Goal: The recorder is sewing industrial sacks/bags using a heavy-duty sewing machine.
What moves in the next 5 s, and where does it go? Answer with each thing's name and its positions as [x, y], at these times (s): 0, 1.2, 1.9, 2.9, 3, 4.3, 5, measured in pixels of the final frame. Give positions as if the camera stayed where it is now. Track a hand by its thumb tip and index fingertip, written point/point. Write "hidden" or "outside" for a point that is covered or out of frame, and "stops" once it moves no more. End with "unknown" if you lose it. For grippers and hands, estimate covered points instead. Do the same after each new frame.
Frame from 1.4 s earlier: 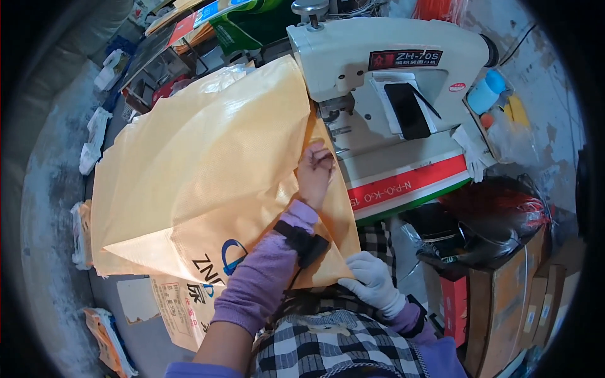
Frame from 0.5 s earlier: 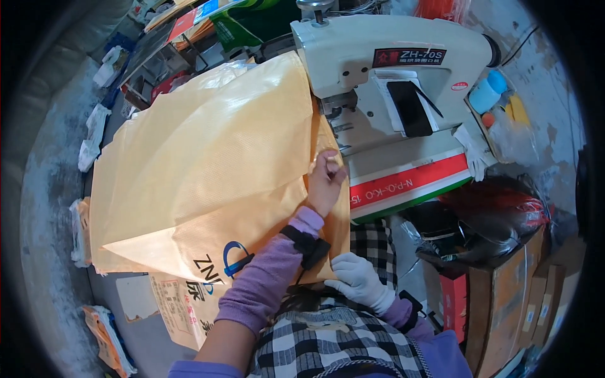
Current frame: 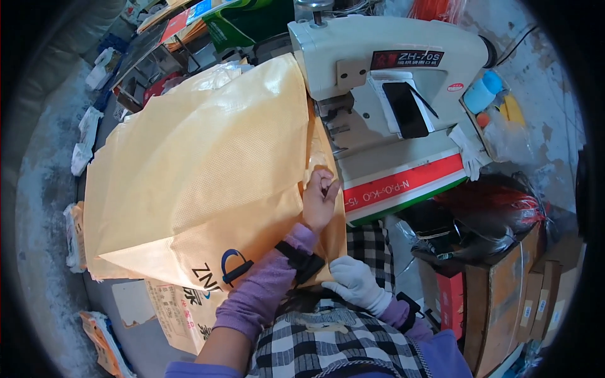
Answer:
yellow woven sack: [221, 178] [224, 179] [225, 172] [242, 149] [239, 146] [219, 111] [235, 192]
left hand: [337, 183]/[331, 177] [328, 172]/[326, 149] [275, 152]/[260, 150] [265, 190]/[241, 192] [275, 218]/[253, 218] [286, 216]/[290, 207] [127, 191]/[112, 177]
right hand: [326, 286]/[336, 281] [332, 284]/[341, 280] [335, 251]/[340, 249] [331, 220]/[334, 210] [330, 213]/[333, 204] [296, 194]/[298, 191] [324, 323]/[326, 274]

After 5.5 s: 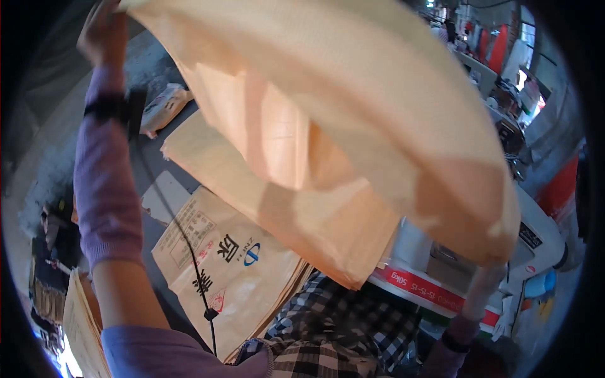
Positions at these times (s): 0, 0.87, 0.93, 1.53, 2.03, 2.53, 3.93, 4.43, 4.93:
yellow woven sack: [331, 104] [192, 232] [178, 240] [215, 272] [214, 272] [227, 272] [221, 264] stops
yellow woven sack: [284, 213] [284, 213] [284, 213] [284, 213] [284, 213] [284, 213] [304, 169] [301, 173] [299, 175]
left hand: [115, 11]/[114, 6] [113, 309]/[119, 305] [107, 335]/[111, 330] [211, 362]/[214, 363] [219, 366]/[223, 363] [211, 331]/[202, 324] [339, 227]/[338, 235] [285, 231]/[298, 227] [283, 237]/[288, 227]
right hand: [483, 261]/[490, 256] [302, 242]/[293, 224] [276, 253]/[263, 237] [313, 267]/[302, 255] [307, 255]/[308, 243] [310, 277]/[310, 271] [363, 263]/[374, 248] [312, 292]/[316, 284] [325, 247]/[327, 233]

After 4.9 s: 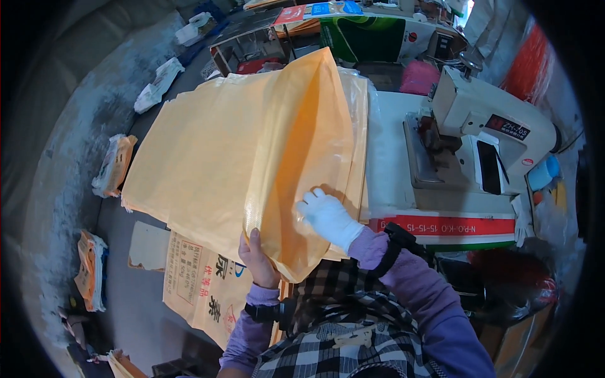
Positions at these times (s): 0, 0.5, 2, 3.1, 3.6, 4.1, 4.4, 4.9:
left hand: [254, 230]/[256, 218] [268, 232]/[270, 223] [240, 239]/[241, 234] [306, 181]/[306, 188] [325, 193]/[321, 193] [321, 191]/[320, 195] [336, 200]/[331, 197] [334, 180]/[331, 160]
right hand: [306, 220]/[302, 205] [319, 130]/[326, 109] [385, 96]/[382, 96] [331, 174]/[325, 158] [339, 187]/[338, 185] [354, 190]/[353, 187] [343, 176]/[349, 181] [352, 179]/[353, 188]

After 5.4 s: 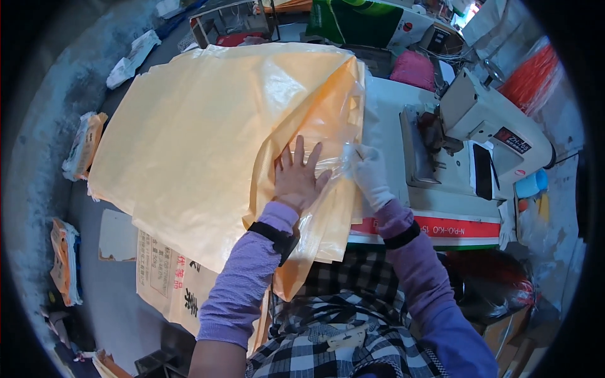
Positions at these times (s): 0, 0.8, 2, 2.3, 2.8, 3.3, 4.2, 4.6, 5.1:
yellow woven sack: [222, 151] [229, 145] [230, 159] [227, 157] [226, 154] [227, 161] [229, 162] [232, 159] [233, 158]
left hand: [328, 172]/[318, 144] [319, 168]/[313, 145] [315, 188]/[310, 189] [317, 192]/[312, 191] [319, 193]/[314, 189] [319, 192]/[314, 189] [328, 201]/[316, 193] [337, 211]/[334, 205] [314, 186]/[316, 163]
right hand: [345, 147]/[347, 158] [335, 170]/[339, 174] [333, 192]/[329, 186] [349, 199]/[342, 196] [345, 217]/[335, 212] [343, 237]/[335, 235] [335, 243]/[331, 239] [330, 192]/[336, 198] [336, 189]/[335, 200]

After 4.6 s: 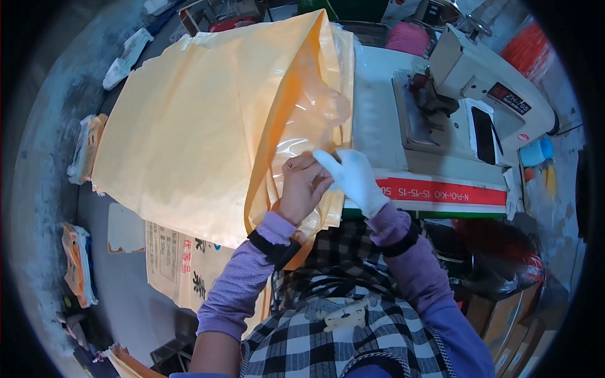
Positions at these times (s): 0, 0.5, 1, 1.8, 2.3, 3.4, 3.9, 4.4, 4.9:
yellow woven sack: [222, 132] [225, 134] [222, 135] [217, 126] [216, 132] [200, 76] [186, 132] [265, 150] [295, 15]
left hand: [331, 176]/[327, 171] [308, 154]/[307, 131] [304, 151]/[303, 129] [298, 150]/[297, 129] [291, 147]/[287, 125] [153, 162]/[178, 151] [164, 205]/[159, 210] [179, 239]/[173, 228] [212, 74]/[201, 62]
right hand: [323, 157]/[331, 165] [329, 154]/[328, 166] [335, 155]/[341, 169] [328, 167]/[330, 179] [327, 158]/[329, 174] [204, 19]/outside [228, 135]/[239, 137] [338, 178]/[337, 160] [286, 56]/[295, 48]

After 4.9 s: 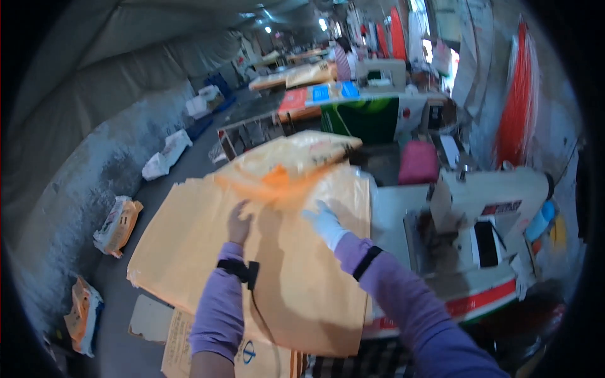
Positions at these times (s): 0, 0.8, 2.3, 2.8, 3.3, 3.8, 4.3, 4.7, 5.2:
yellow woven sack: [288, 165] [313, 155] stops
yellow woven sack: [269, 260] [253, 267] [246, 293] [247, 316] [237, 324] [312, 282] [313, 279] [327, 233] [316, 291]
left hand: [226, 233]/[216, 222] [332, 316]/[323, 307] [269, 368]/[272, 371] outside [116, 274]/[125, 267] [375, 247]/[383, 229] [384, 261]/[388, 243] [327, 284]/[332, 276] outside
right hand: [287, 217]/[293, 207] [387, 330]/[381, 325] [326, 348]/[318, 333] [312, 263]/[313, 261] [311, 354]/[286, 347] [424, 346]/[424, 335] [408, 346]/[408, 333] [405, 283]/[405, 270] [366, 340]/[368, 326]

